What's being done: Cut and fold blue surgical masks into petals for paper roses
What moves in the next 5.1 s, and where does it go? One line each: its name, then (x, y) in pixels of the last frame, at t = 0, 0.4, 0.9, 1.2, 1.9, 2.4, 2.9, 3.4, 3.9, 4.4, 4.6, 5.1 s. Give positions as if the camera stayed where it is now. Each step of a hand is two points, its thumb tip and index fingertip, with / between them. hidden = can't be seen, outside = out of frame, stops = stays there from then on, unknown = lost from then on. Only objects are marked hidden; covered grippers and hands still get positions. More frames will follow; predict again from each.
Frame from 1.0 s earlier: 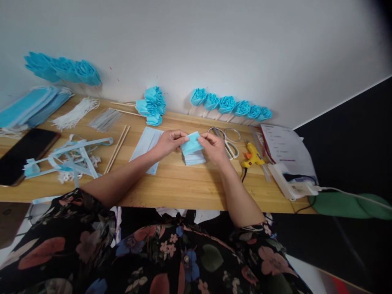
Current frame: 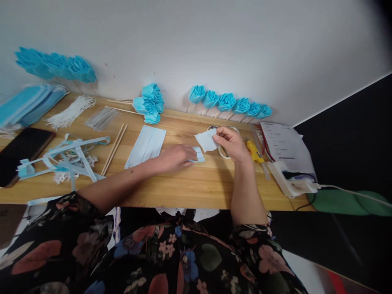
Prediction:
small blue square of mask fabric: (206, 140) (197, 158) (194, 157) (193, 156) hidden hidden hidden hidden hidden hidden hidden hidden
stack of cut mask squares: (197, 155) (188, 155) (193, 158) (192, 158) (192, 157) (194, 156) (187, 140) (187, 141) (186, 140) (191, 143) (190, 145) (187, 135)
left hand: (193, 162)/(195, 164) (191, 172)/(192, 172) (189, 175)/(191, 175) (200, 178)/(197, 180) (194, 177)/(194, 176) (196, 156)/(195, 151) (185, 140)/(186, 137) (186, 144)/(185, 141) (189, 141)/(184, 140) (192, 143)/(189, 139) (192, 144)/(189, 142) (189, 135)/(186, 135)
right hand: (213, 137)/(213, 137) (195, 154)/(194, 153) (192, 152)/(190, 153) (192, 152)/(190, 153) (192, 153)/(186, 148) (192, 148)/(193, 149) (190, 143)/(192, 141) (189, 146)/(190, 141) (191, 141)/(192, 140) (196, 137)/(193, 136) (193, 139)/(190, 136) (195, 137)/(200, 128)

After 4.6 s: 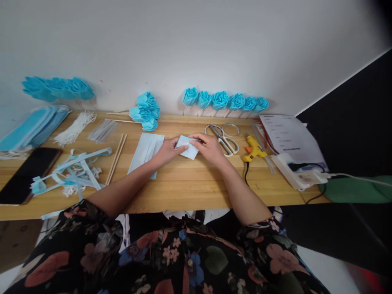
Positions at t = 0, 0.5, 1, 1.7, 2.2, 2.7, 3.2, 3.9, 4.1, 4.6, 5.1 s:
stack of cut mask squares: (187, 147) (183, 138) (183, 139) (186, 141) (187, 145) (186, 150) (186, 150) (186, 141) stops
left hand: (189, 146)/(187, 144) (185, 138)/(183, 138) (185, 139)/(183, 139) (190, 144)/(189, 143) (182, 134)/(185, 141) (186, 140)/(184, 143) (189, 146)/(185, 144) (184, 138)/(178, 137) (183, 142)/(179, 139) (182, 143)/(179, 141) (184, 139)/(178, 138)
right hand: (190, 142)/(187, 138) (191, 139)/(196, 130) (194, 136)/(196, 136) (195, 136)/(197, 136) (193, 138)/(195, 138) (191, 141)/(191, 141) (188, 144)/(188, 138) (194, 140)/(191, 128) (193, 143)/(187, 134) (189, 146)/(190, 144) (189, 143)/(193, 146)

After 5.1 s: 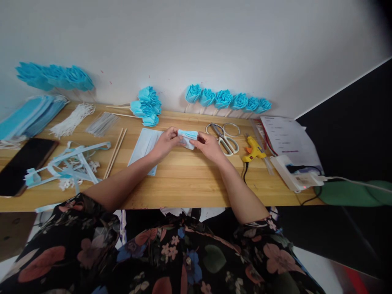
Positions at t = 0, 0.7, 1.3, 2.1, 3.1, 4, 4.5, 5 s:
stack of cut mask squares: (187, 139) (187, 144) (187, 140) (190, 147) (190, 146) (196, 156) (191, 139) (190, 142)
left hand: (186, 137)/(180, 135) (188, 138)/(186, 141) (187, 136)/(184, 138) (187, 142)/(185, 144) (189, 141)/(184, 144) (198, 164)/(187, 170) (186, 138)/(184, 140) (188, 144)/(185, 145)
right hand: (190, 141)/(194, 144) (191, 141)/(190, 126) (193, 137)/(193, 136) (190, 141)/(190, 139) (190, 141)/(187, 136) (191, 151)/(194, 153) (195, 139)/(197, 140) (194, 140)/(194, 139)

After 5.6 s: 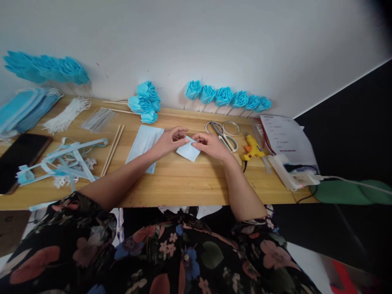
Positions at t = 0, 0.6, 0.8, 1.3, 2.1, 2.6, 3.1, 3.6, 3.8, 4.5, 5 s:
stack of cut mask squares: (189, 149) (187, 139) (187, 139) (186, 141) (193, 160) (196, 158) (193, 157) (190, 158) (188, 159) (190, 157) (197, 158)
trimmed light blue surgical mask: (145, 146) (145, 146) (145, 146) (145, 146) (145, 146) (145, 146) (145, 146) (145, 146) (142, 147) (162, 121) (207, 130)
left hand: (189, 140)/(188, 133) (186, 141)/(183, 139) (185, 140)/(182, 138) (186, 141)/(182, 139) (192, 150)/(193, 153) (187, 158)/(188, 153) (187, 159)/(186, 152) (188, 159)/(187, 150) (188, 159)/(185, 151) (189, 159)/(186, 153) (171, 135)/(168, 138)
right hand: (191, 145)/(191, 143) (190, 143)/(190, 138) (190, 143)/(189, 137) (189, 141)/(194, 141) (192, 155)/(193, 155) (194, 152)/(194, 150) (194, 149)/(193, 149) (161, 130)/(162, 127) (156, 134)/(161, 132) (187, 115)/(190, 123) (223, 117)/(222, 118)

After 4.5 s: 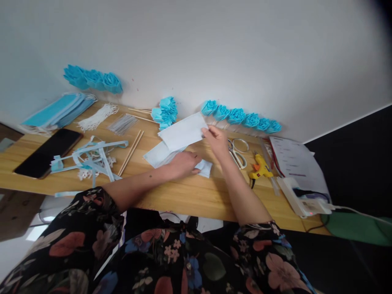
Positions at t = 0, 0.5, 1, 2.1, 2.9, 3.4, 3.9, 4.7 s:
stack of cut mask squares: (204, 167) (215, 170) stops
trimmed light blue surgical mask: (183, 132) (221, 145) (206, 153) (204, 140) (205, 153) (203, 151) (205, 143) (208, 139)
trimmed light blue surgical mask: (159, 155) (161, 158) (166, 168) stops
left hand: (198, 170)/(196, 164) (185, 145)/(180, 147) (201, 140)/(200, 154) (197, 139)/(197, 136) (200, 140)/(194, 145) (192, 130)/(185, 141) unknown
right hand: (203, 129)/(204, 136) (235, 135)/(233, 135) (218, 139)/(216, 140) (210, 142)/(208, 145) (212, 142)/(209, 151) (217, 140)/(213, 150) (209, 145)/(207, 152) (219, 139)/(214, 144)

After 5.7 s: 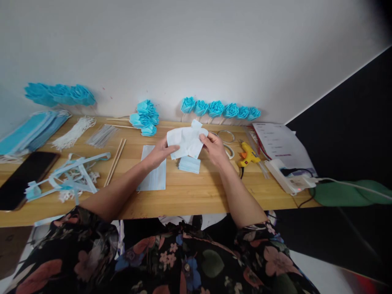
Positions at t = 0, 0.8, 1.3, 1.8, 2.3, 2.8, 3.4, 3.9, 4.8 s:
trimmed light blue surgical mask: (186, 140) (186, 145) (189, 160) (181, 147) (181, 151) (177, 138) (183, 140) (182, 148) (184, 147)
left hand: (179, 145)/(180, 135) (179, 140)/(178, 138) (184, 143)/(182, 147) (170, 131)/(172, 134) (176, 135)/(173, 129) (161, 123)/(158, 134) (163, 124)/(157, 139) unknown
right hand: (200, 135)/(197, 135) (197, 138)/(201, 123) (195, 138)/(195, 141) (198, 136)/(190, 137) (189, 147)/(188, 146) (196, 136)/(192, 139) (208, 131)/(206, 143) (201, 140)/(194, 143) (192, 141)/(190, 144)

